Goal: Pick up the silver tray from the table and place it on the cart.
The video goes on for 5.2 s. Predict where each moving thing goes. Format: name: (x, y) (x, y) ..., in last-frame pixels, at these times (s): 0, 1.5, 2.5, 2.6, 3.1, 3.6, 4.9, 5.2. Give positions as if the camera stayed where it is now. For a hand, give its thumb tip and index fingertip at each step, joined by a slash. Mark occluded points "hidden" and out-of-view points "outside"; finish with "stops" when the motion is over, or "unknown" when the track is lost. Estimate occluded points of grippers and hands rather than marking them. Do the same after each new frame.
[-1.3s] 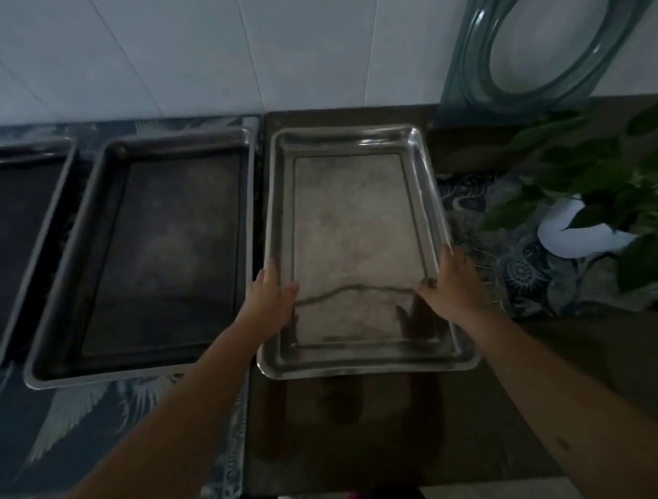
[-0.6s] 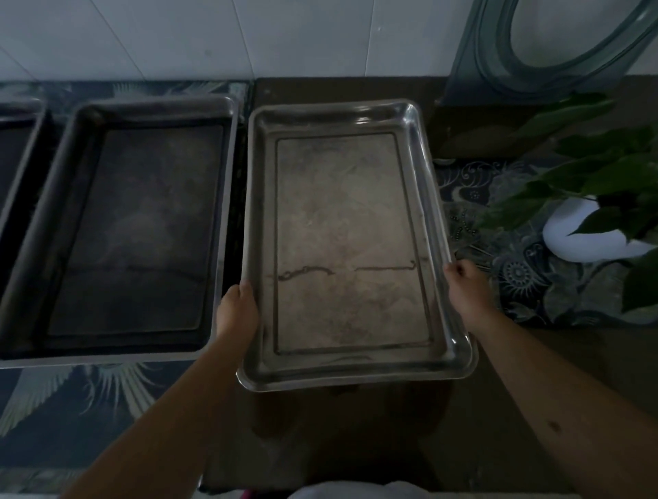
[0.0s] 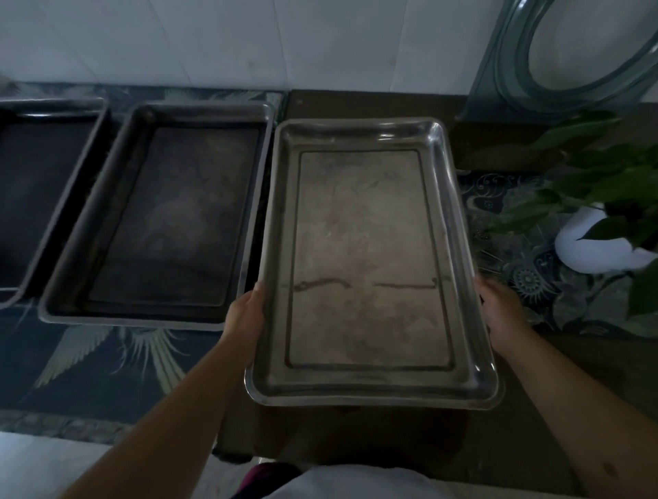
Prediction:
silver metal tray: (365, 255) outside outside outside outside outside outside outside
left hand: (261, 283)/(276, 304) outside outside outside outside outside outside outside
right hand: (471, 276)/(459, 286) outside outside outside outside outside outside outside

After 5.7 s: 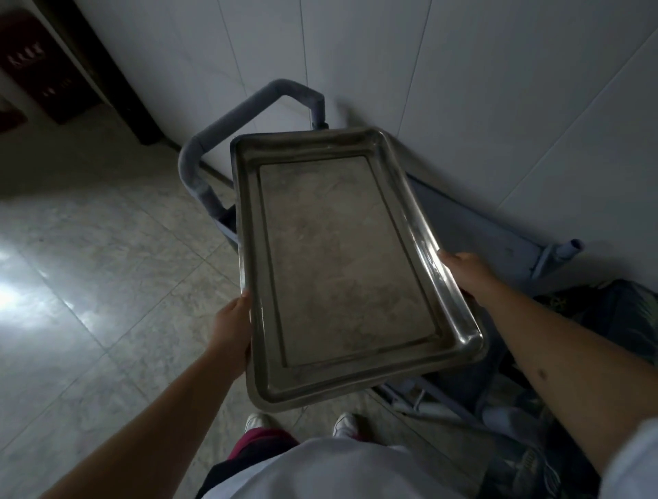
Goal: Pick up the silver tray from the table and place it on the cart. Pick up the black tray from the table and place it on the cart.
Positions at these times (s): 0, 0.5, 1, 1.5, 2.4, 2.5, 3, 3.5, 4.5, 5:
silver metal tray: (337, 257) (348, 259) (359, 249) (374, 239) (385, 224) (386, 225) (390, 204) stops
left hand: (252, 289)/(268, 301) (275, 307)/(292, 317) (322, 313)/(338, 325) (371, 322)/(378, 330) (407, 310)/(395, 326) (403, 308)/(383, 317) (329, 340)/(343, 276) (336, 452)/(388, 374) unknown
right hand: (437, 250)/(441, 268) (513, 323)/(505, 333) (526, 287)/(522, 299) (508, 312)/(498, 317) (519, 273)/(539, 286) (499, 280)/(541, 282) (369, 362)/(431, 334) outside unknown

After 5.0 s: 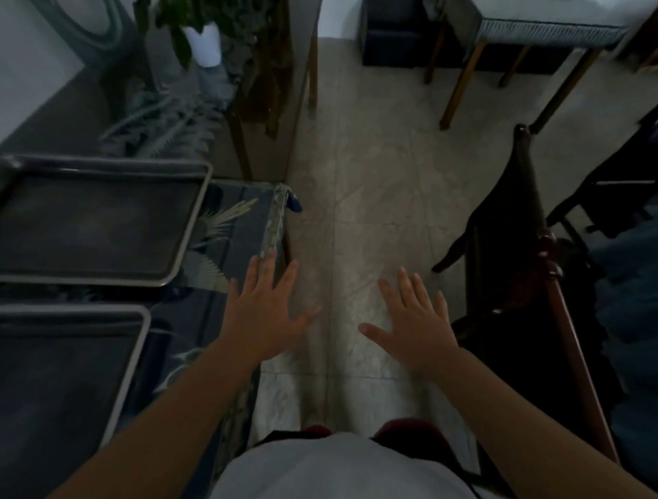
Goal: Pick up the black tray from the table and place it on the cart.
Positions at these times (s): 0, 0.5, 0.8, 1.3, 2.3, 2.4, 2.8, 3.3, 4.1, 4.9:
black tray with metal rim: (93, 219) (93, 219) (93, 219) (93, 219) (115, 207) (111, 208) (102, 251) outside outside outside
left hand: (318, 304)/(292, 256) (295, 189)/(263, 177) (226, 183)/(186, 198) (132, 245)/(100, 271) (130, 259)/(151, 258) (131, 260)/(154, 259) (159, 320)/(183, 307) outside outside unknown
right hand: (362, 322)/(384, 275) (323, 195)/(328, 172) (256, 169)/(244, 154) (181, 172)/(171, 159) (166, 141)/(179, 150) (167, 138)/(180, 148) (152, 155)/(170, 163) (177, 331)/(191, 332) outside outside

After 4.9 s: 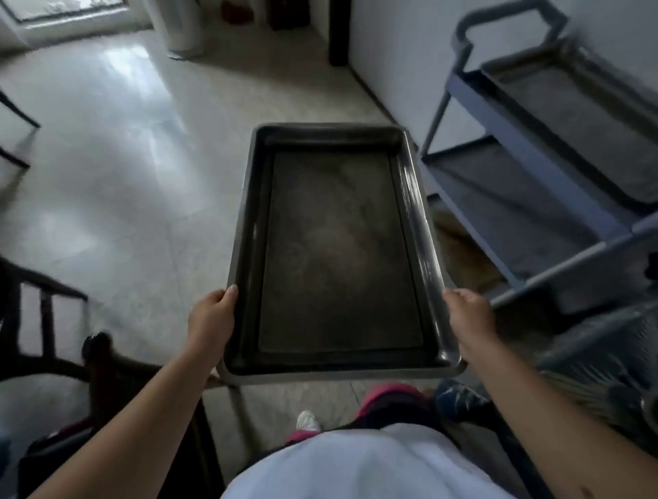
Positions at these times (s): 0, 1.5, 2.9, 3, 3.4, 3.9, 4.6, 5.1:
black tray with metal rim: (337, 247) (453, 202) (464, 204) (466, 208) (476, 204) (490, 197) (499, 197) (495, 211)
left hand: (232, 285)/(243, 305) (410, 160)/(402, 168) (427, 197)/(427, 205) (430, 201)/(431, 208) (452, 219)/(454, 226) (480, 229)/(479, 229) (492, 216)/(489, 219) (490, 219)/(477, 218)
right hand: (444, 290)/(441, 307) (493, 237)/(483, 240) (506, 247)/(526, 258) (485, 255)/(488, 265) (510, 258)/(505, 255) (497, 260)/(490, 262) (532, 262)/(526, 260) (511, 245)/(505, 252)

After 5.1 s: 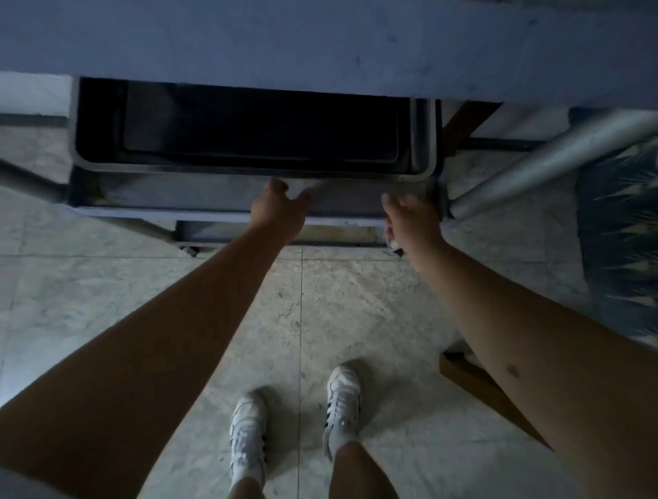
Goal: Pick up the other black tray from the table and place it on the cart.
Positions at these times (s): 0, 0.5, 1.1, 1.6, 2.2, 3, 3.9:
left hand: (311, 189)/(288, 196) (147, 447)/(98, 246) unknown
right hand: (384, 193)/(385, 209) (276, 423)/(351, 250) unknown

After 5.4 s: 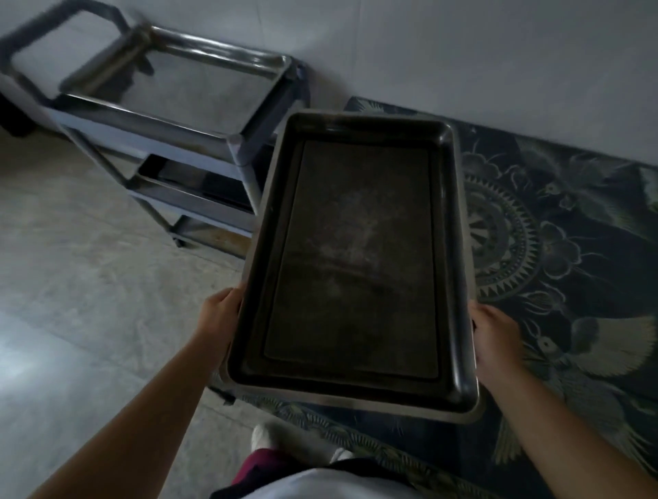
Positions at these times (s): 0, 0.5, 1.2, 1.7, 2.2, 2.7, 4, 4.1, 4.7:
black tray with metal rim: (358, 257) (210, 306) outside outside outside outside (58, 257) (64, 264) (133, 280)
left hand: (248, 284)/(257, 305) (61, 393)/(84, 406) outside outside outside outside outside outside (70, 280)/(56, 293)
right hand: (467, 303)/(456, 311) (335, 327)/(336, 344) (14, 371)/(23, 388) outside/(7, 326) outside (52, 286)/(46, 301) (83, 311)/(75, 315) (92, 315)/(84, 320) (166, 320)/(158, 323)

